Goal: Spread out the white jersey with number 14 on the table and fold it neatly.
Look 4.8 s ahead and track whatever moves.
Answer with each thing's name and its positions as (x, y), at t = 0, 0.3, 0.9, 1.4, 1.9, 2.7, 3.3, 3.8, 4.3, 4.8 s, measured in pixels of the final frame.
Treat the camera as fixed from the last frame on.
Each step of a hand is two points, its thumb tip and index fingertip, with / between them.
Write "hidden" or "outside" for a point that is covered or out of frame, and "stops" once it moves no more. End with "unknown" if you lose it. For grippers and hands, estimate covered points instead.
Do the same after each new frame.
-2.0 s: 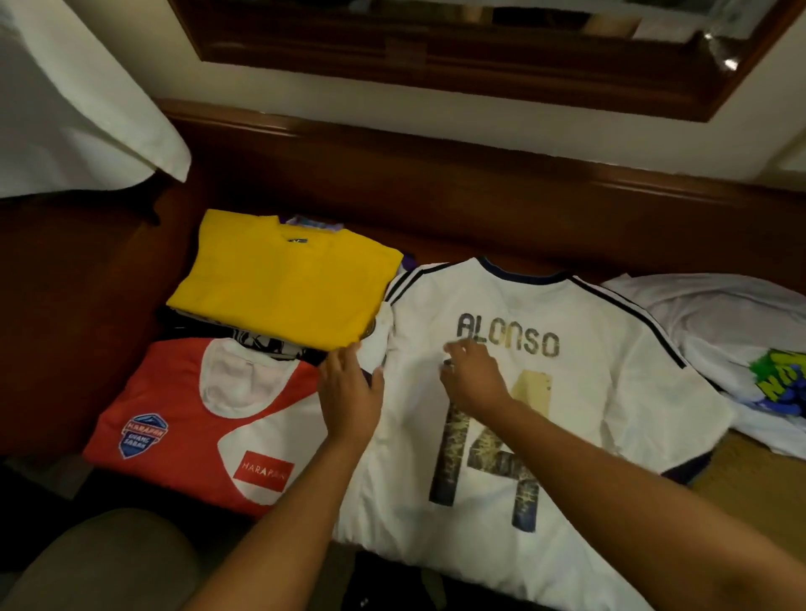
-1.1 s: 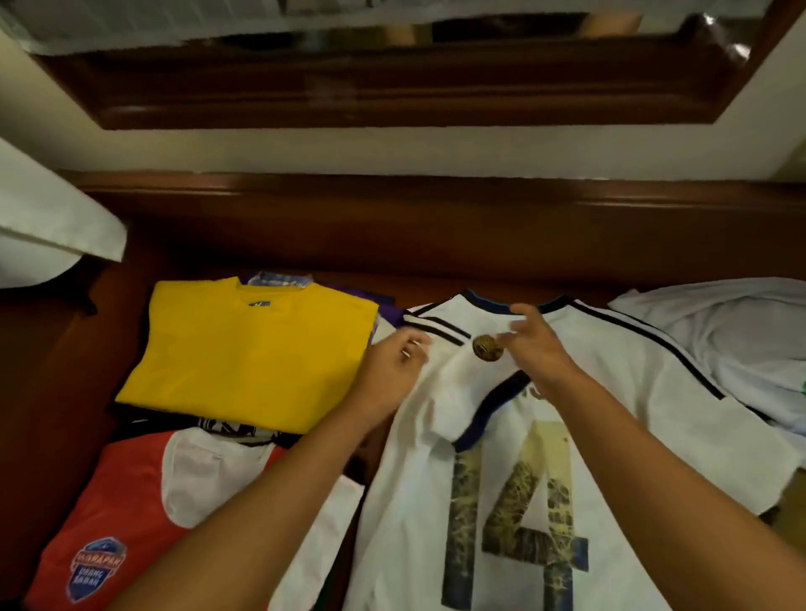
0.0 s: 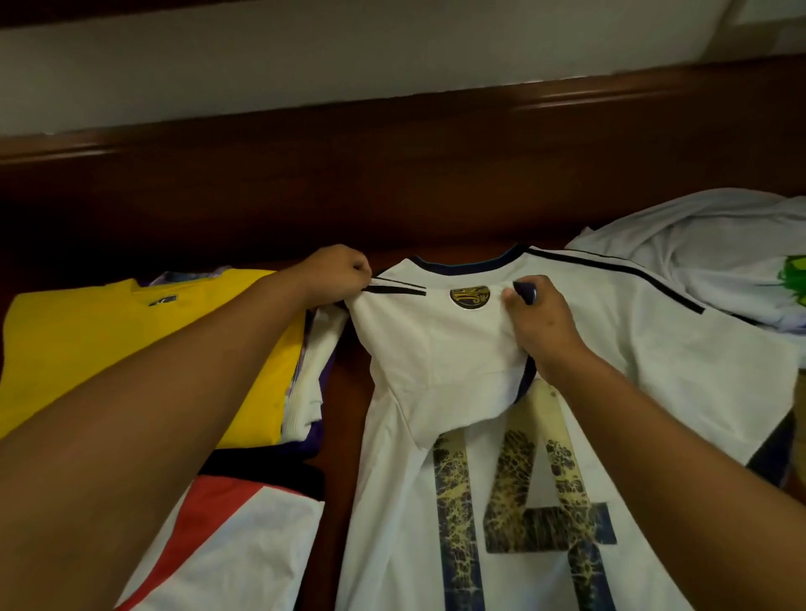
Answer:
white jersey with number 14: (519, 460) (520, 456) (515, 459) (514, 454) (517, 456) (540, 428) (507, 448) (498, 447) (498, 449) (504, 454)
left hand: (367, 274)/(374, 281) (365, 282)/(368, 275) (419, 333)/(407, 301) (433, 347)/(418, 308) (524, 322)/(517, 288) (657, 277)/(671, 268) (468, 296)/(469, 303) (475, 274)/(475, 274) (475, 324)/(490, 296) (558, 374)/(553, 346)
right hand: (510, 288)/(515, 280) (531, 316)/(528, 275) (480, 343)/(488, 315) (497, 360)/(503, 315) (640, 364)/(655, 341) outside (574, 369)/(544, 333) (580, 288)/(573, 278) (570, 310)/(562, 283) (633, 399)/(629, 370)

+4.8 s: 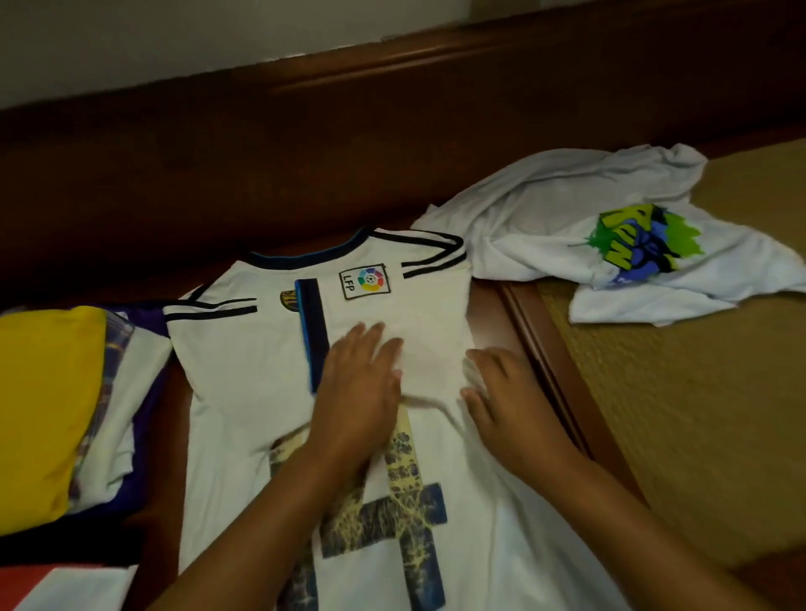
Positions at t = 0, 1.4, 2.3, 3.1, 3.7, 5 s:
white jersey with number 14: (359, 460) (394, 537) (366, 555) (358, 524) (362, 552) (347, 544)
left hand: (393, 372)/(393, 341) (445, 404)/(448, 392) (501, 565)/(501, 576) outside outside outside
right hand: (463, 385)/(466, 353) outside outside outside outside outside/(438, 557)

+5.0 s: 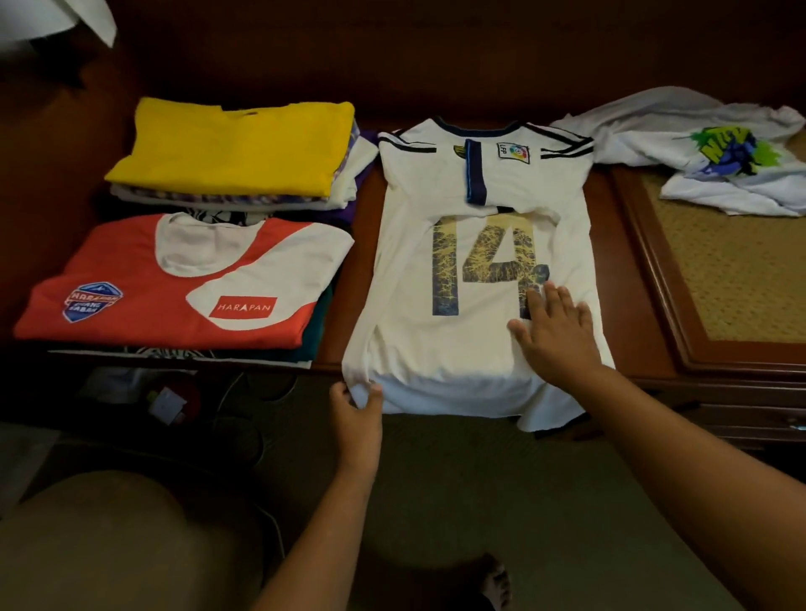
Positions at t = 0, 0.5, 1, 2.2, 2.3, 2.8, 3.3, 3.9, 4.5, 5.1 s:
white jersey with number 14: (482, 258) (473, 271) (473, 272) (487, 268) (487, 268) (490, 271) (493, 268) (499, 248) (492, 241) (491, 227)
left hand: (379, 385)/(361, 377) (351, 401)/(351, 410) (364, 412)/(352, 390) (414, 440)/(417, 461) (391, 417)/(393, 412) (409, 404)/(403, 402) (392, 418)/(387, 414) (437, 255)/(437, 262) (446, 182)/(448, 178) (472, 145)/(469, 136)
right hand: (516, 318)/(535, 287) (381, 307)/(391, 318) (385, 303)/(387, 297) (509, 373)/(504, 356) (548, 405)/(545, 390) (577, 407)/(577, 394) (588, 420)/(600, 401) (552, 259)/(544, 256) (495, 172)/(497, 171) (508, 161)/(504, 162)

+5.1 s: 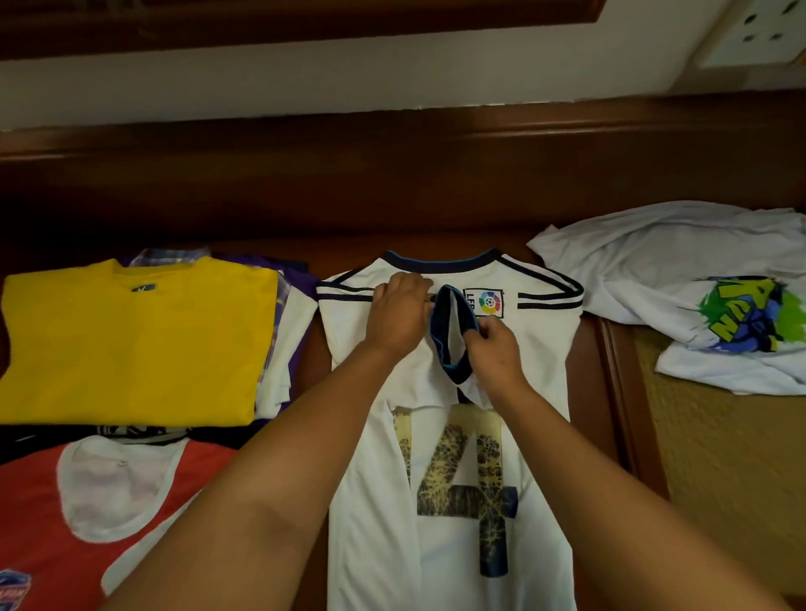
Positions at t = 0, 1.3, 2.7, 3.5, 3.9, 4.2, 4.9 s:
white jersey with number 14: (448, 454) (448, 453) (461, 469) (466, 483) (469, 490) (476, 493) (475, 515)
left hand: (430, 298)/(427, 277) (445, 333)/(449, 297) (485, 433)/(494, 407) (544, 489)/(545, 499) (531, 496)/(531, 504) (517, 495)/(522, 513) (503, 562)/(504, 566)
right hand: (471, 335)/(467, 336) (496, 319)/(490, 295) (542, 475)/(552, 477) (563, 508)/(558, 514) (576, 501)/(589, 519) (573, 514)/(580, 534) (566, 591)/(586, 599)

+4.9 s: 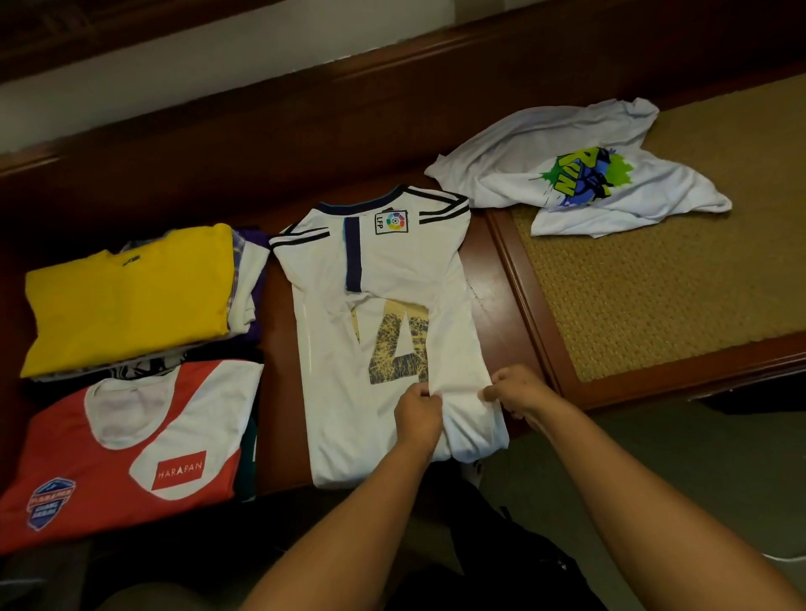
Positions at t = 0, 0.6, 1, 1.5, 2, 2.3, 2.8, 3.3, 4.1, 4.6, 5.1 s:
white jersey with number 14: (388, 338) (388, 364) (391, 378) (394, 368) (395, 391) (388, 393) (385, 379) (382, 391) (388, 313) (386, 304) (379, 325)
left hand: (435, 394)/(437, 398) (446, 428)/(446, 423) (453, 459)/(457, 450) (471, 473)/(469, 459) (410, 491)/(417, 496) (337, 508)/(320, 495) (327, 493)/(332, 499) (310, 409)/(308, 405) (341, 255)/(328, 238) (337, 243)/(323, 221) (346, 390)/(335, 363)
right hand: (480, 396)/(492, 394) (484, 404)/(491, 415) (484, 423)/(484, 420) (503, 464)/(506, 445) (503, 465)/(499, 455) (383, 424)/(386, 435) (373, 410)/(373, 408) (387, 353)/(392, 352) (399, 226)/(407, 200) (396, 215)/(404, 189) (425, 353)/(436, 332)

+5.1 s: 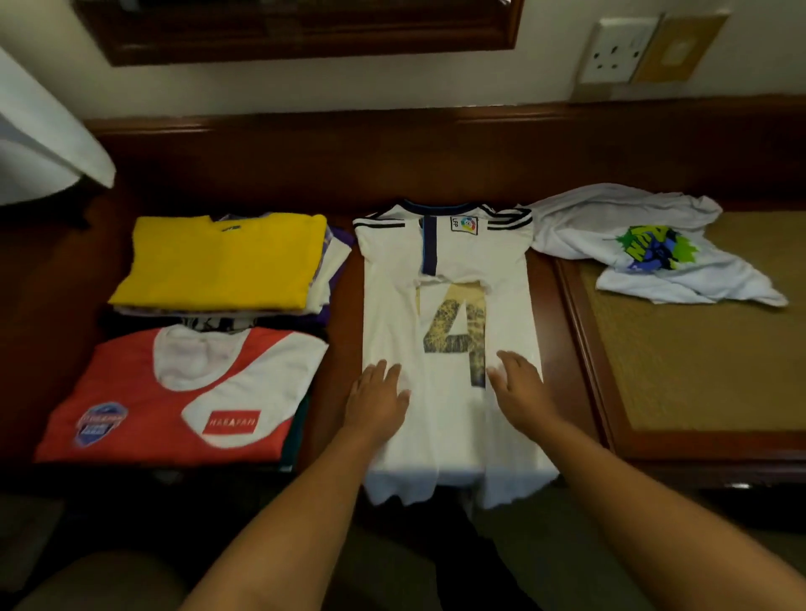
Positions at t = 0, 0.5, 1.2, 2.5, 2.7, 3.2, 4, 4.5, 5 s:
white jersey with number 14: (448, 334) (448, 338) (451, 347) (464, 382) (460, 342) (453, 318) stops
left hand: (405, 387)/(395, 361) (373, 503)/(356, 485) (378, 513)/(372, 508) (392, 475)/(343, 438) (396, 398)/(392, 381) (384, 351)/(370, 345) (399, 299)/(395, 301) (384, 308)/(374, 296) (376, 341)/(371, 353)
right hand: (490, 369)/(498, 353) (536, 493)/(541, 486) (533, 511)/(530, 502) (573, 469)/(588, 439) (560, 389)/(554, 385) (530, 341)/(533, 331) (513, 303)/(504, 297) (527, 309)/(525, 297) (532, 336)/(530, 344)

